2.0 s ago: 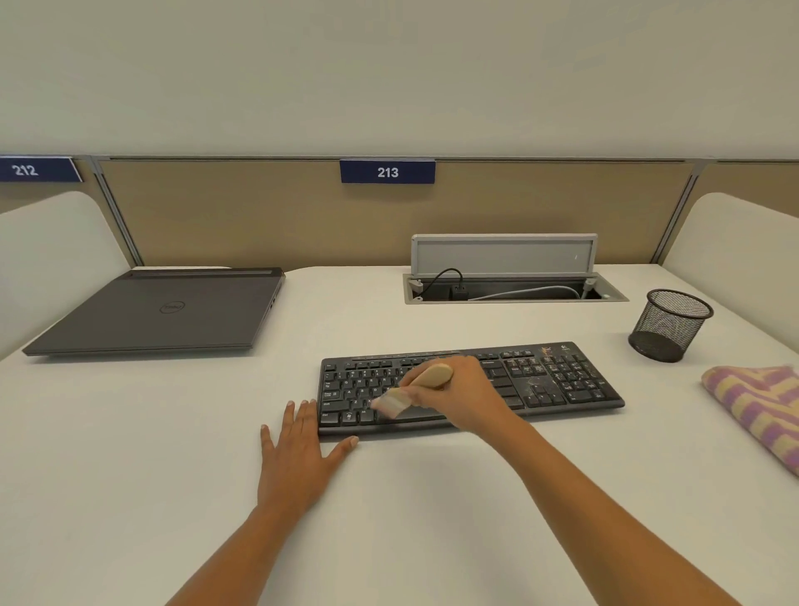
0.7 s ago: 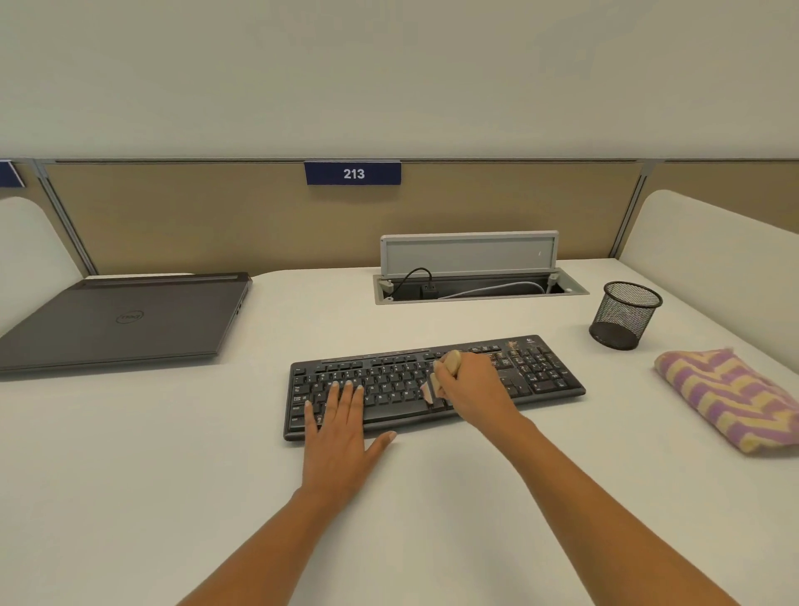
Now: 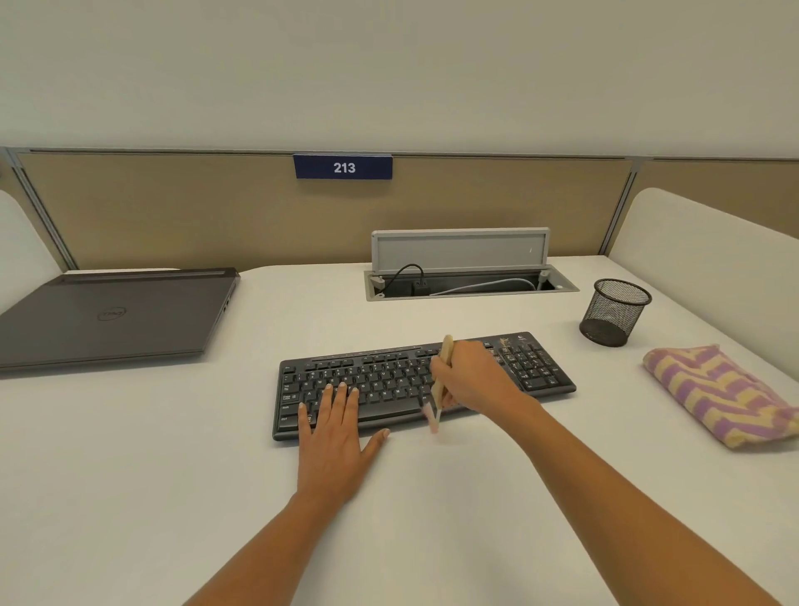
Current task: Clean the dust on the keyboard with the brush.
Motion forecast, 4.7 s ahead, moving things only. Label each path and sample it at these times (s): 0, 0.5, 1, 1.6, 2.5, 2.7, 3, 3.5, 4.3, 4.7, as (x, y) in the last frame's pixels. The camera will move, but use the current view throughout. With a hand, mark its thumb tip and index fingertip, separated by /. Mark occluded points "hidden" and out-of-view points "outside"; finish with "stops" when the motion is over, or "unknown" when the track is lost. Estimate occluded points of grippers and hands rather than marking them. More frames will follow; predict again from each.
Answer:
small wooden-handled paintbrush: (441, 382) (451, 373) (445, 368) (442, 380) (469, 371) (472, 375) (470, 362) (460, 370) (515, 355) (508, 375)
left hand: (386, 418)/(352, 401) (381, 419)/(348, 420) (380, 417)/(348, 412) (379, 417)/(348, 418) (383, 418)/(350, 401) (384, 420)/(351, 395) (385, 425)/(352, 391) (385, 423)/(351, 392) (420, 417)/(384, 380) (472, 406)/(440, 361)
right hand: (434, 351)/(440, 381) (447, 349)/(450, 375) (441, 340)/(448, 377) (437, 357)/(438, 380) (463, 344)/(471, 378) (465, 349)/(474, 374) (465, 339)/(471, 367) (461, 346)/(458, 367) (512, 331)/(510, 355) (504, 351)/(508, 370)

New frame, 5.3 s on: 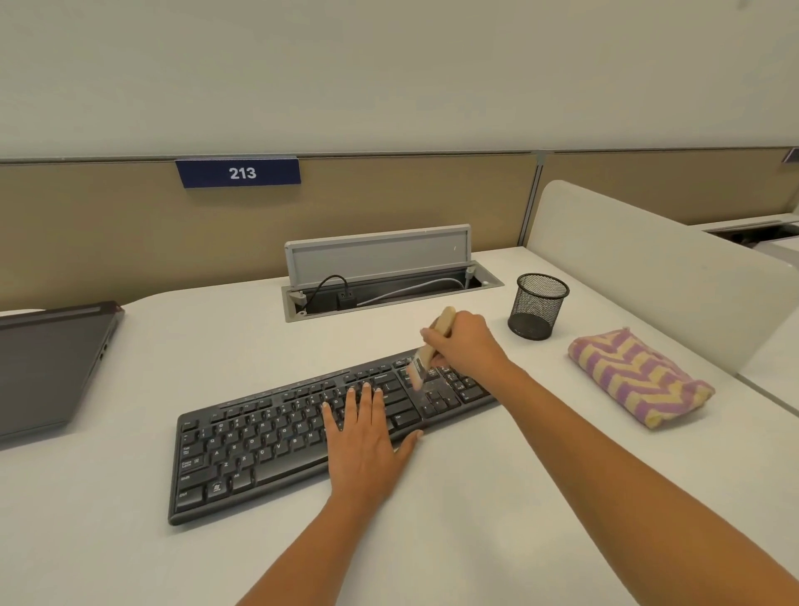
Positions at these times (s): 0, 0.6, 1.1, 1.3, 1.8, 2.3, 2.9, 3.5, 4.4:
small wooden-handled paintbrush: (429, 346) (413, 351) (406, 334) (419, 332) (444, 317) (413, 330) (406, 324) (403, 322) (420, 328)
right hand: (422, 327)/(427, 335) (404, 342)/(414, 344) (400, 320)/(409, 320) (413, 321)/(424, 321) (435, 311)/(442, 308) (409, 331)/(406, 327) (398, 313)/(406, 314) (397, 311)/(404, 316) (414, 324)/(421, 324)

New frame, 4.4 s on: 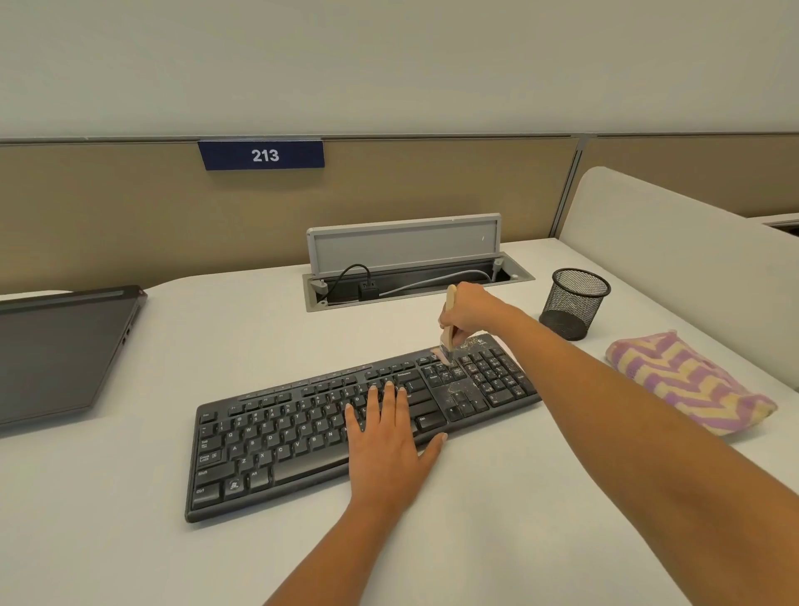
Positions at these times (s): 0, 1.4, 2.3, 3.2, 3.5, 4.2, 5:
small wooden-handled paintbrush: (448, 325) (467, 323) (488, 308) (477, 318) (499, 322) (494, 312) (442, 337)
left hand: (446, 425)/(399, 388) (442, 432)/(400, 378) (446, 430)/(401, 382) (439, 421)/(398, 426) (439, 417)/(397, 415) (444, 422)/(400, 398) (448, 429)/(400, 378)
right hand: (441, 321)/(449, 321) (454, 316)/(465, 310) (484, 298)/(490, 299) (474, 321)/(471, 314) (495, 327)/(488, 322) (490, 306)/(492, 306) (434, 338)/(432, 334)

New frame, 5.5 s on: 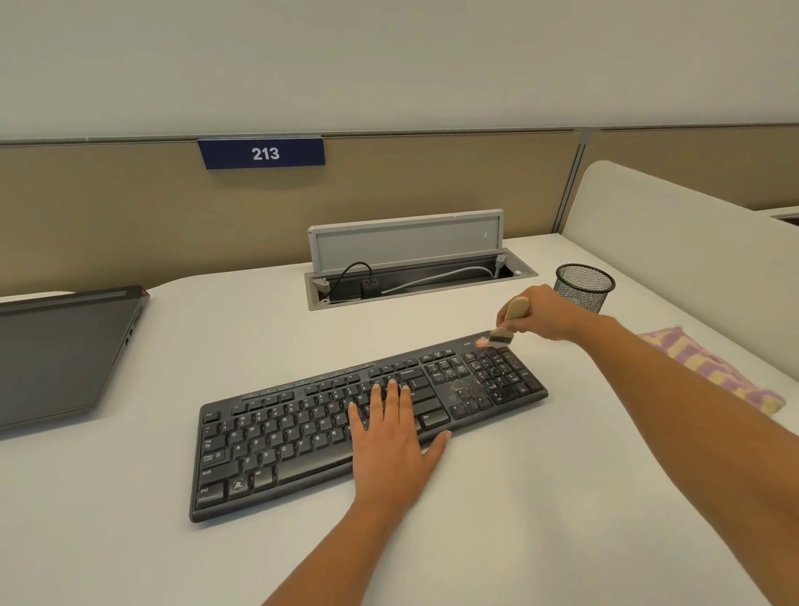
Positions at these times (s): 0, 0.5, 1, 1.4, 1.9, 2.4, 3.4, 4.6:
small wooden-handled paintbrush: (507, 322) (487, 317) (433, 349) (423, 333) (449, 341) (444, 334) (449, 345) (457, 323)
left hand: (447, 427)/(403, 379) (448, 429)/(403, 377) (449, 426)/(403, 378) (446, 428)/(401, 406) (447, 426)/(401, 382) stops
right hand: (501, 325)/(498, 323) (485, 297)/(487, 314) (424, 327)/(441, 351) (414, 306)/(430, 336) (437, 322)/(448, 337) (436, 314)/(445, 330) (439, 323)/(450, 342) (449, 298)/(460, 331)

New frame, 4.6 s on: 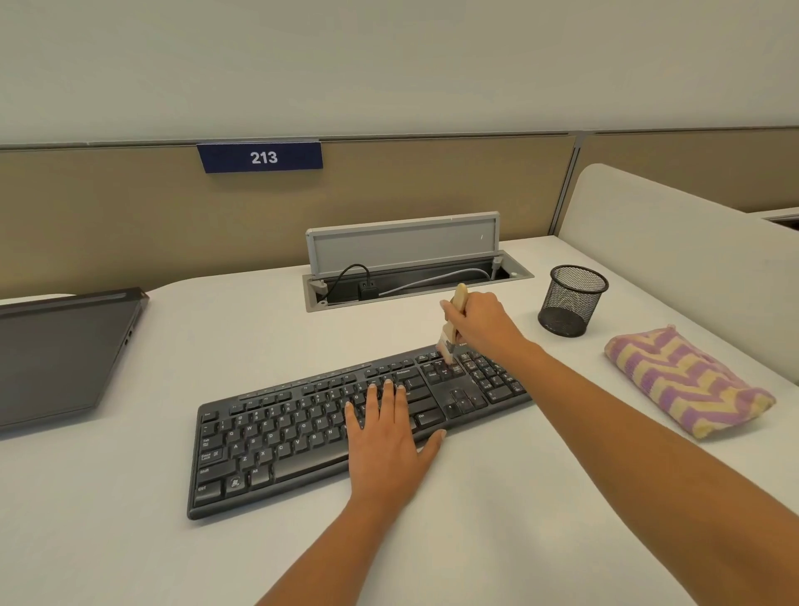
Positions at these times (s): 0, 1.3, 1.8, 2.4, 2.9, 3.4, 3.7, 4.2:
small wooden-handled paintbrush: (452, 324) (475, 343) (466, 326) (442, 319) (457, 339) (463, 323) (436, 329) (439, 349)
right hand: (444, 299)/(455, 331) (464, 323)/(473, 340) (455, 305)/(467, 321) (430, 316)/(431, 315) (451, 344)/(446, 341) (451, 316)/(461, 320) (427, 314)/(438, 327) (428, 335)/(438, 343)

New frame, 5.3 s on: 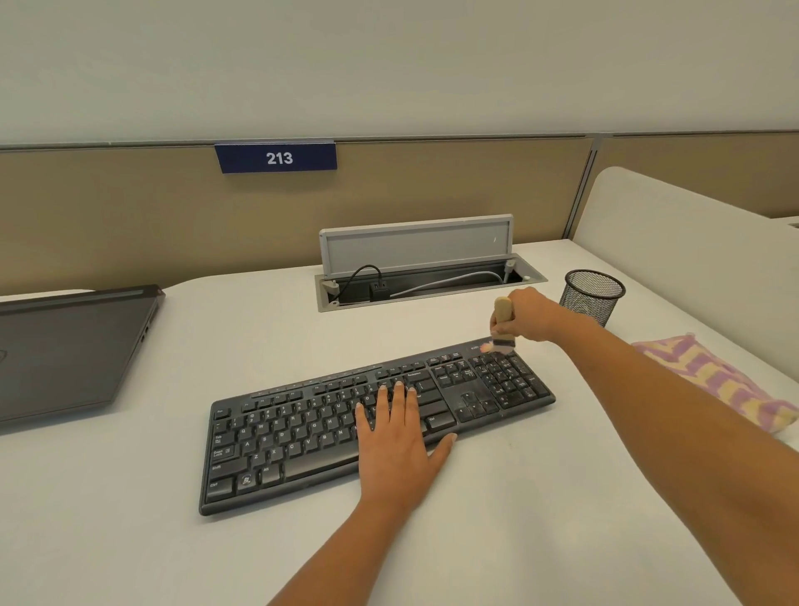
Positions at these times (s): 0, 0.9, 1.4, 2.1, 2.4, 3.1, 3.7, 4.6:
small wooden-handled paintbrush: (502, 327) (483, 324) (497, 361) (502, 387) (480, 355) (484, 361) (474, 370) (503, 367)
right hand: (493, 328)/(501, 320) (476, 307)/(487, 324) (490, 341)/(495, 357) (488, 360)/(501, 383) (467, 335)/(471, 354) (465, 349)/(475, 356) (464, 377)/(460, 370) (495, 366)/(494, 362)

